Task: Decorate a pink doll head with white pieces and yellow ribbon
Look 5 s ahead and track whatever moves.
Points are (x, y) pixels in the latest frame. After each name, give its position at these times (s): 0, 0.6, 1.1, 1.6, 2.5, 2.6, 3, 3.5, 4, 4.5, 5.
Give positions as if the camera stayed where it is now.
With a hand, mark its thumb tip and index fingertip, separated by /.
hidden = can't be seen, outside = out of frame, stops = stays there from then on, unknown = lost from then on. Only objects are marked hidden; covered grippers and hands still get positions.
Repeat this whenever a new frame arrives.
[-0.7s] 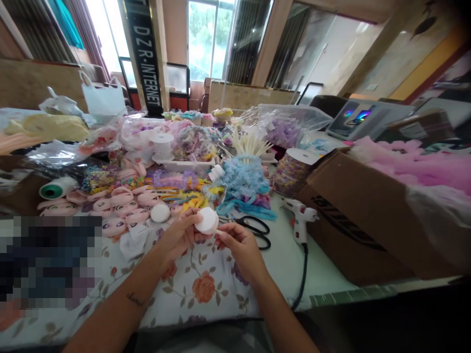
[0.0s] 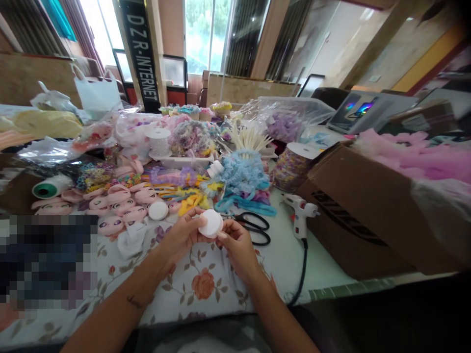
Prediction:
pink doll head with white round backing: (210, 224) (211, 224) (212, 225) (212, 224) (212, 225) (212, 224) (203, 212) (199, 209) (202, 205) stops
left hand: (208, 219)/(204, 215) (209, 219)/(204, 216) (210, 220)/(204, 216) (212, 221)/(206, 216) (213, 222)/(210, 214) (213, 223)/(209, 214) (202, 212)/(198, 203) (197, 207)/(190, 199) (198, 211)/(198, 203) (199, 212)/(200, 202) (201, 219)/(204, 202)
right hand: (216, 232)/(219, 230) (217, 231)/(221, 231) (218, 231)/(222, 231) (217, 228)/(221, 230) (214, 229)/(215, 228) (214, 229)/(215, 227) (206, 217)/(211, 215) (201, 213)/(205, 212) stops

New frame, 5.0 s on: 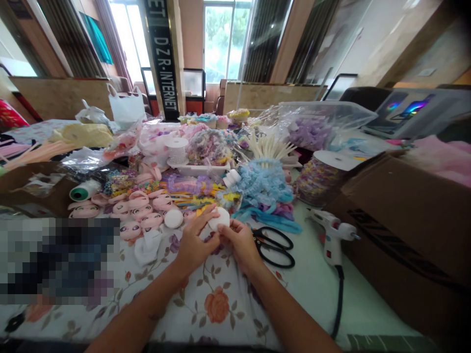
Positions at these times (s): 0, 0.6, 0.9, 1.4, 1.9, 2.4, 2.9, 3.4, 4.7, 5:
pink doll head with white round backing: (219, 220) (218, 222) (216, 222) (212, 218) (210, 216) (215, 222) (219, 224) stops
left hand: (216, 233)/(220, 214) (218, 230)/(220, 218) (219, 228)/(218, 217) (214, 223)/(211, 212) (212, 220)/(209, 211) (217, 227)/(216, 216) (218, 231)/(221, 220) stops
right hand: (218, 225)/(219, 224) (218, 224)/(214, 223) (227, 215)/(215, 221) (235, 212)/(224, 218) (236, 214)/(236, 225) (227, 217)/(222, 214) (224, 221)/(219, 220) (226, 218)/(222, 216) (227, 219)/(225, 220) (227, 218)/(225, 219)

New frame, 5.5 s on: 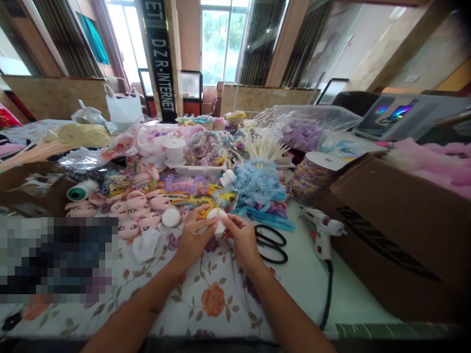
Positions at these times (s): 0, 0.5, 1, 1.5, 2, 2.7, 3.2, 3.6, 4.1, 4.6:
pink doll head with white round backing: (216, 221) (217, 220) (216, 219) (225, 221) (211, 213) (214, 218) (212, 218) (212, 217) (213, 215) (212, 213)
left hand: (215, 224)/(219, 216) (215, 224)/(220, 216) (213, 222)/(218, 215) (214, 233)/(231, 227) (213, 222)/(208, 205) (212, 221)/(211, 208) (212, 222)/(204, 208) (213, 222)/(204, 208) (214, 222)/(204, 203) (206, 213)/(209, 210)
right hand: (223, 216)/(222, 216) (223, 216)/(221, 216) (222, 216)/(220, 216) (228, 213)/(225, 218) (230, 212)/(224, 212) (219, 221)/(216, 220) stops

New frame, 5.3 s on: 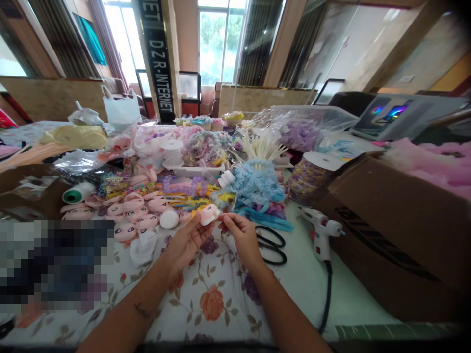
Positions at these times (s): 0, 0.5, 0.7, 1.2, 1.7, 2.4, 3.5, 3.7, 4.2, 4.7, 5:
pink doll head with white round backing: (210, 214) (213, 219) (214, 220) (210, 220) (211, 221) (212, 223) (210, 220) (211, 221) (209, 222) (210, 224) (214, 220)
left hand: (201, 213)/(206, 213) (214, 227)/(206, 207) (215, 229)/(207, 209) (210, 223)/(207, 211) (210, 223)/(209, 212) (214, 229)/(210, 215) (209, 224)/(207, 211) (209, 224)/(209, 212) (207, 221)/(208, 211) (209, 222)/(210, 214) (202, 215)/(206, 211)
right hand: (224, 216)/(219, 219) (219, 221)/(217, 221) (220, 222)/(218, 222) (216, 226)/(214, 220) (216, 226)/(214, 223) (225, 216)/(224, 224) (218, 225)/(217, 220) (218, 225)/(216, 220) (217, 224)/(212, 225) (216, 224)/(213, 225) (220, 218)/(213, 218)

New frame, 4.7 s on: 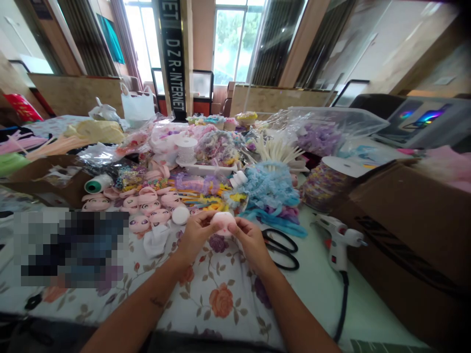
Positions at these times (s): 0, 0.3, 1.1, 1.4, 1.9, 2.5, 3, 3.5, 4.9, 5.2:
pink doll head with white round backing: (223, 223) (227, 219) (242, 210) (244, 209) (241, 212) (227, 221) (228, 227) stops
left hand: (223, 221)/(223, 213) (216, 213)/(219, 210) (212, 212)/(214, 225) (225, 225)/(225, 226) (231, 234)/(228, 220) (228, 230)/(225, 209) (230, 236)/(231, 217) (225, 222)/(225, 215) (227, 237)/(224, 216) (225, 241)/(225, 219)
right hand: (230, 223)/(225, 224) (234, 218)/(226, 217) (253, 207)/(247, 213) (255, 206)/(245, 212) (252, 208)/(243, 214) (231, 234)/(228, 208) (227, 239)/(223, 216) (228, 232)/(223, 214) (228, 237)/(224, 216) (227, 241)/(222, 216)

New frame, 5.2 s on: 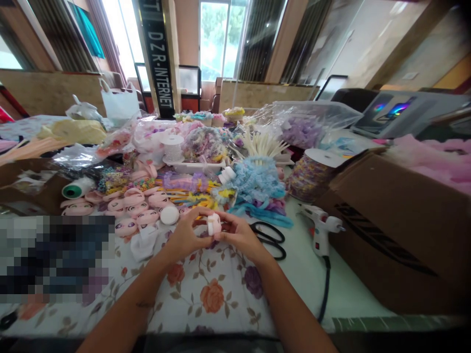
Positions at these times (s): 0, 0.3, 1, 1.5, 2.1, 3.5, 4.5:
left hand: (214, 237)/(213, 215) (215, 235)/(214, 212) (214, 242)/(214, 220) (214, 232)/(217, 216) (215, 228)/(214, 208) (213, 231)/(213, 206) (215, 232)/(215, 208)

